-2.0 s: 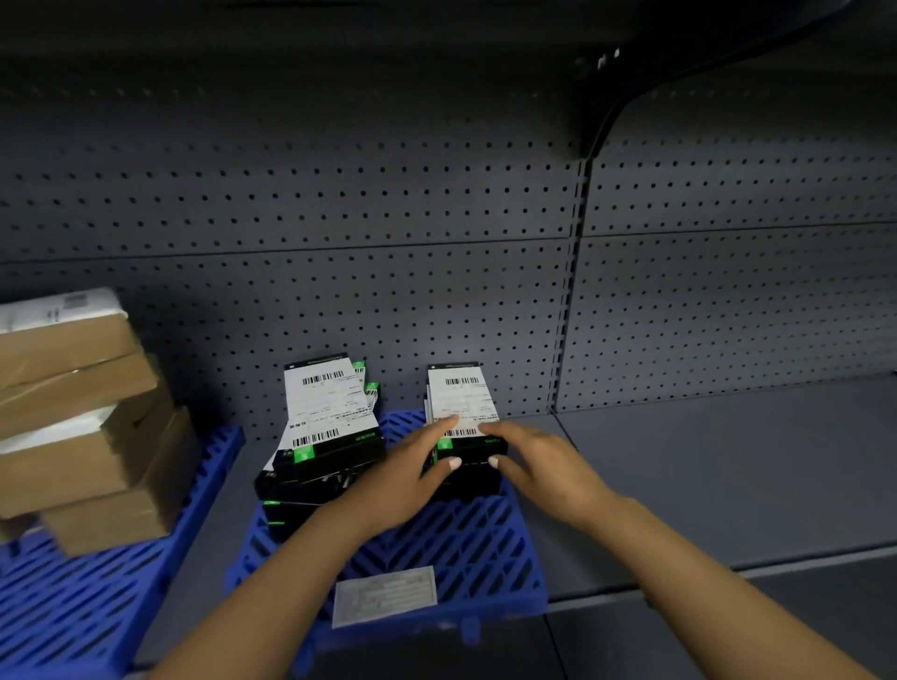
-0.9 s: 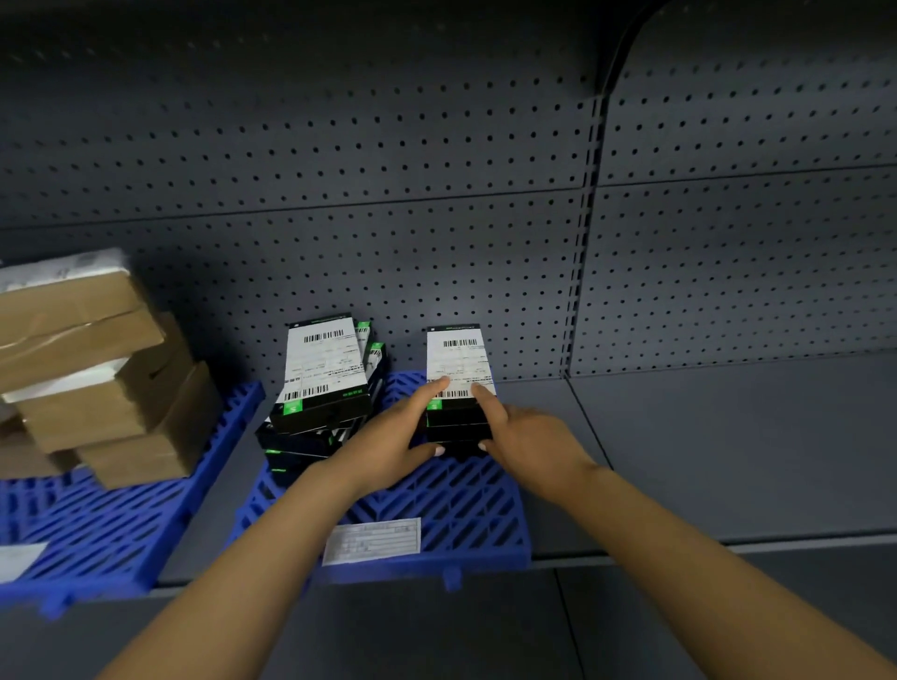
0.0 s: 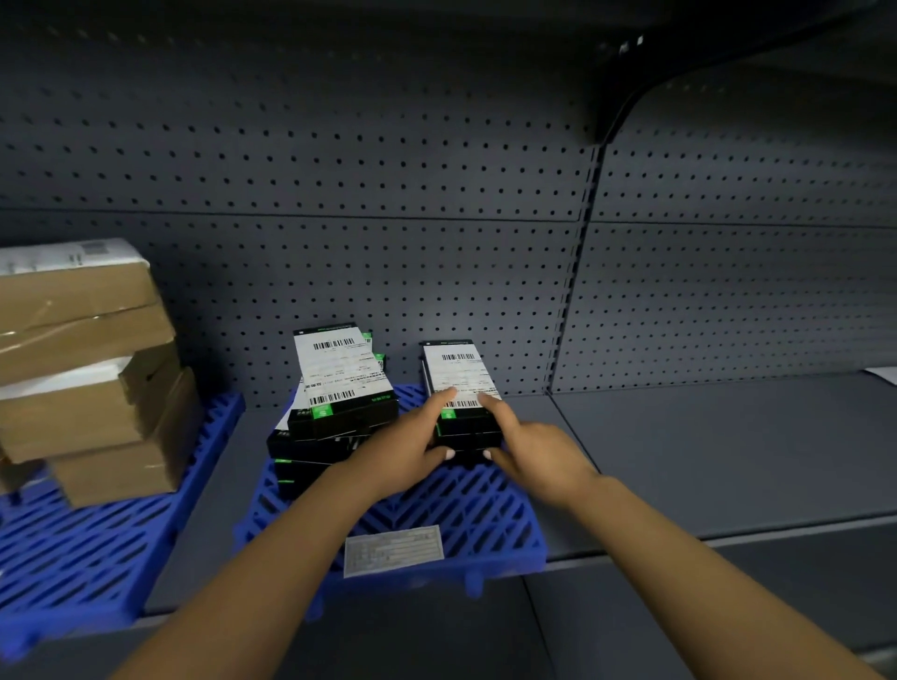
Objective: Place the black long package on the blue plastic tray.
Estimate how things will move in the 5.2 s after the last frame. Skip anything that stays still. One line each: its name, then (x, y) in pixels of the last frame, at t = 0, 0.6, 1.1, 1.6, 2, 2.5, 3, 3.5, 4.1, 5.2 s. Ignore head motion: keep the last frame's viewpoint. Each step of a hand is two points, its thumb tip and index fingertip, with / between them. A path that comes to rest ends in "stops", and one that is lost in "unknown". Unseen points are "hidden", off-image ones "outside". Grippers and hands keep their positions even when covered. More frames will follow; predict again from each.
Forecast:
black long package with white label: (341, 376) (341, 376) (341, 376) (341, 376) (345, 371) (459, 330) (461, 361) (463, 363) stops
left hand: (457, 449)/(457, 382) (458, 446)/(450, 370) (458, 471)/(440, 388) (369, 454)/(348, 380) (361, 446)/(343, 377) (484, 408)/(468, 335) (475, 423)/(461, 366) (459, 410)/(467, 363) (459, 418)/(463, 363) (340, 451)/(327, 400)
right hand: (486, 443)/(481, 386) (484, 442)/(482, 378) (488, 436)/(479, 371) (408, 426)/(396, 358) (383, 427)/(362, 374) (502, 388)/(483, 343) (497, 403)/(479, 369) (491, 413)/(479, 373) (492, 410)/(478, 370) (404, 412)/(376, 381)

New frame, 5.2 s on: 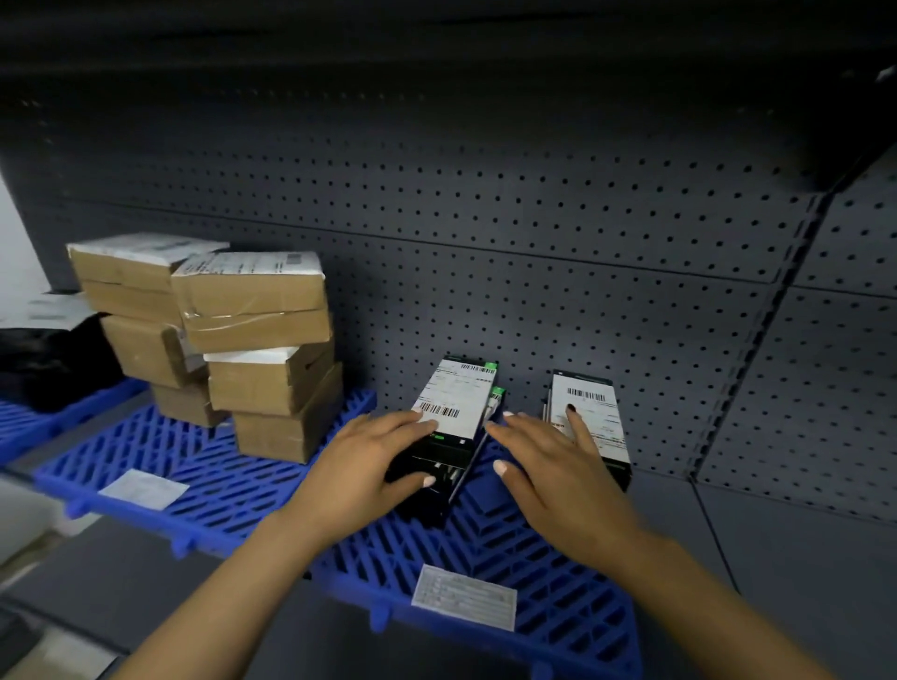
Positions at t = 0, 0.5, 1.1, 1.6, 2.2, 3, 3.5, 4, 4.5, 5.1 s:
black long package with white label: (454, 401) (449, 400) (450, 400) (448, 402) (442, 402) (422, 411) (414, 422) stops
left hand: (434, 476)/(436, 422) (404, 479)/(430, 419) (393, 480)/(427, 418) (401, 481)/(425, 422) (400, 470)/(423, 419) (388, 508)/(415, 448) (346, 500)/(361, 419) (336, 482)/(361, 431) (349, 435)/(388, 398) (404, 504)/(422, 420)
right hand: (501, 459)/(484, 417) (439, 469)/(442, 419) (405, 505)/(448, 426) (415, 495)/(449, 431) (420, 493)/(441, 423) (430, 505)/(436, 420) (442, 481)/(440, 402) (472, 466)/(446, 398) (454, 502)/(430, 429) (460, 525)/(438, 442)

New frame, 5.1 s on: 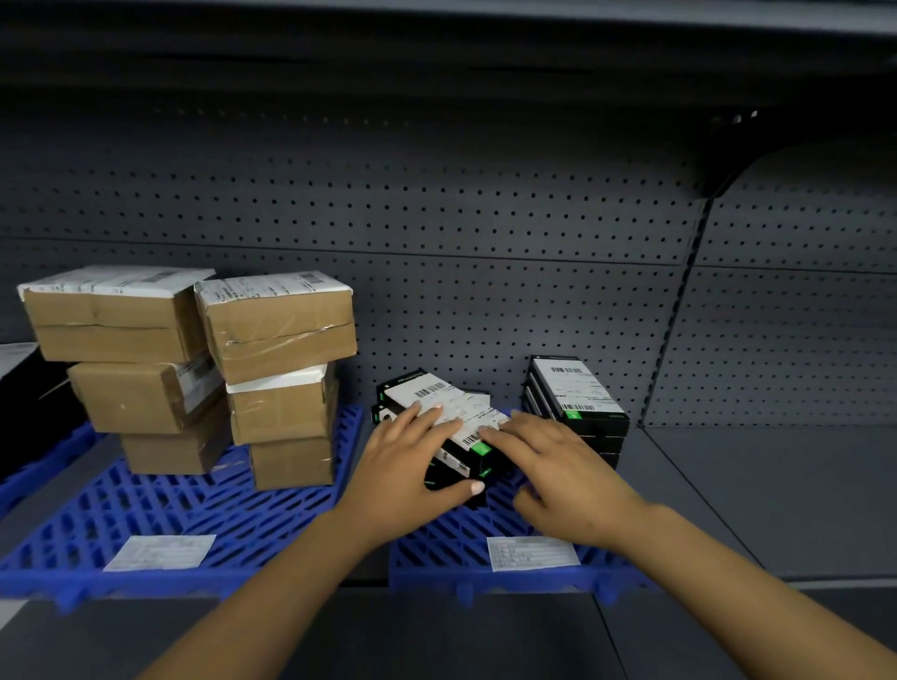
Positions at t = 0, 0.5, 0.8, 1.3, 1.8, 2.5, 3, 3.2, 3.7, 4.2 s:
black long package with white label: (444, 416) (460, 409) (466, 406) (463, 405) (458, 402) (454, 395) (454, 392) stops
left hand: (478, 483)/(460, 412) (469, 469)/(444, 400) (452, 476)/(443, 408) (439, 469)/(438, 404) (445, 463)/(429, 396) (439, 441)/(430, 393) (440, 435)/(432, 387) (439, 433)/(437, 390) (438, 474)/(435, 389) (438, 465)/(430, 385)
right hand: (522, 490)/(485, 426) (511, 484)/(489, 409) (492, 481)/(484, 412) (479, 476)/(486, 408) (481, 470)/(482, 406) (469, 442)/(471, 402) (473, 434)/(473, 393) (474, 432)/(474, 392) (471, 474)/(475, 391) (472, 469)/(477, 390)

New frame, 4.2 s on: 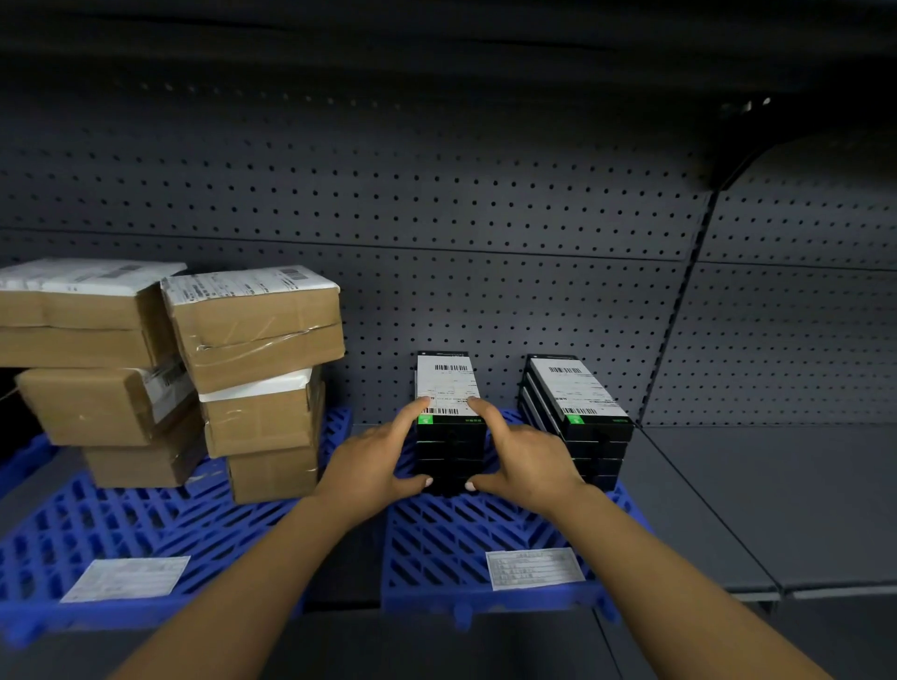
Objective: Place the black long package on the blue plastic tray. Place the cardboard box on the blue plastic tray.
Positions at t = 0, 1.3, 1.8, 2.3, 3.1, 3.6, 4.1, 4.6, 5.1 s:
left hand: (433, 473)/(423, 388) (429, 453)/(432, 389) (434, 444)/(432, 388) (433, 469)/(432, 390) (432, 479)/(431, 390) (431, 473)/(441, 384) (443, 495)/(428, 408) (396, 570)/(369, 493) (293, 529)/(230, 436)
right hand: (468, 478)/(474, 393) (461, 443)/(472, 390) (463, 437)/(469, 387) (465, 454)/(470, 386) (472, 464)/(470, 389) (473, 462)/(469, 389) (502, 483)/(487, 407) (463, 544)/(443, 466) (375, 498)/(373, 418)

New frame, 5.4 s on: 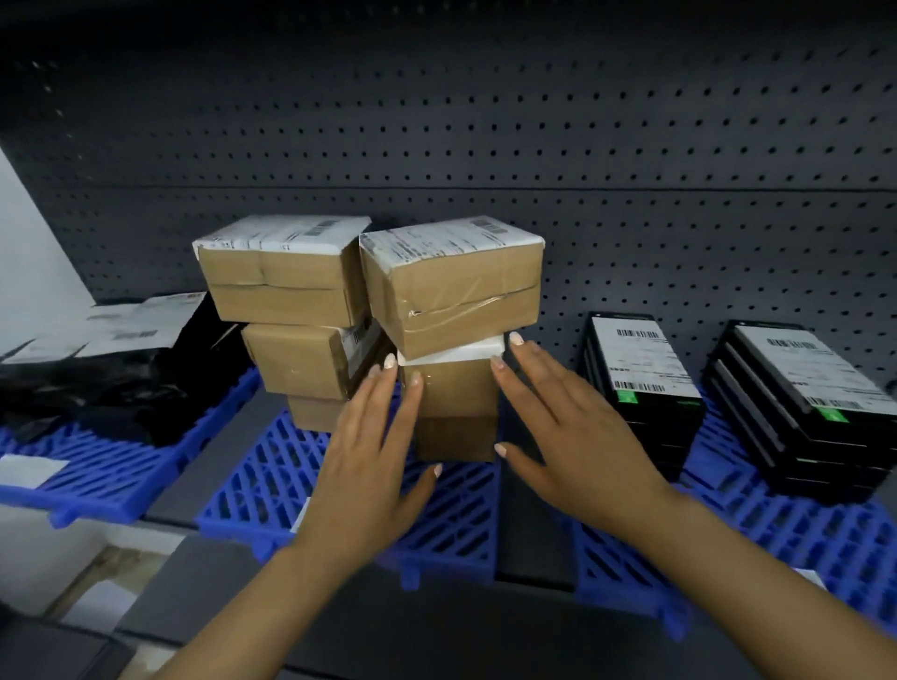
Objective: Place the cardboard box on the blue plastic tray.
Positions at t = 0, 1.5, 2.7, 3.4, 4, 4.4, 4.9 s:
taped cardboard box with white label: (454, 283) (478, 260) (459, 249) (476, 251) stops
small cardboard box: (453, 381) (470, 342) stops
left hand: (438, 458)/(408, 374) (422, 414)/(442, 341) (454, 365)/(453, 271) (450, 381)/(446, 288) (448, 385)/(441, 293) (405, 422)/(400, 341) (310, 503)/(290, 425)
right hand: (498, 440)/(501, 354) (495, 395)/(478, 324) (490, 320)/(484, 234) (489, 335)/(508, 248) (489, 340)/(505, 254) (498, 418)/(499, 332) (427, 479)/(416, 397)

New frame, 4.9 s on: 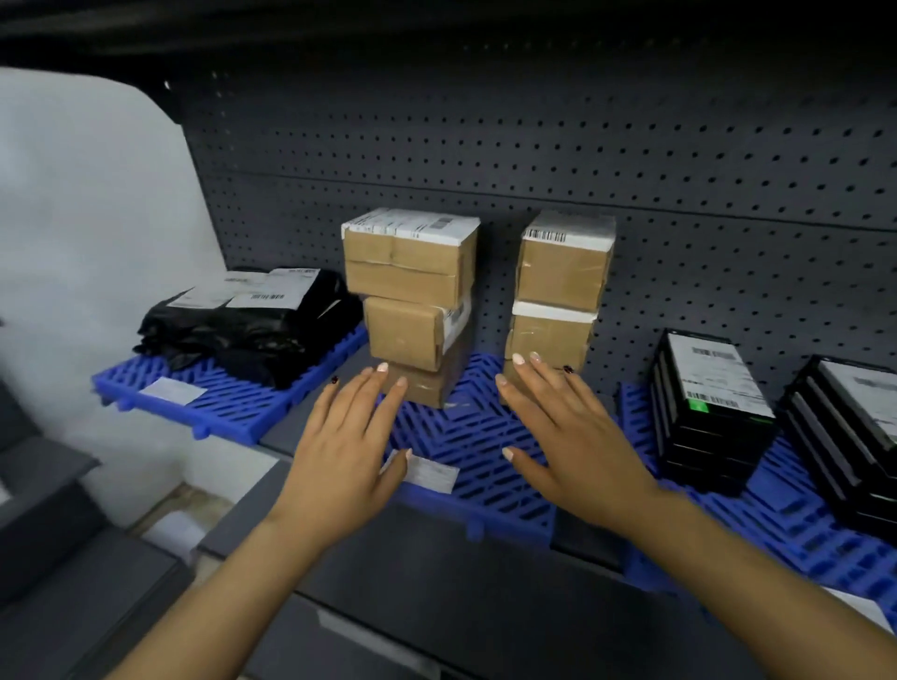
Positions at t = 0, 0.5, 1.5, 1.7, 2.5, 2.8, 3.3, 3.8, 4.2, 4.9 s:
cardboard box with white label: (409, 257) (409, 257) (409, 257) (409, 257) (409, 235) (411, 233) (410, 232) (400, 230) (404, 233) (413, 236)
left hand: (405, 448)/(395, 383) (376, 417)/(374, 365) (386, 367)/(403, 347) (392, 356)/(407, 344) (379, 278)/(372, 226) (387, 288)/(378, 236) (402, 320)/(410, 258) (395, 280)/(376, 215) (389, 277)/(389, 223) (404, 277)/(399, 215)
right hand: (505, 445)/(504, 375) (457, 431)/(451, 366) (451, 403)/(437, 354) (457, 399)/(445, 349) (420, 305)/(429, 245) (405, 291)/(428, 235) (402, 284)/(434, 217) (397, 280)/(402, 211) (414, 273)/(434, 212) (421, 285)/(438, 214)

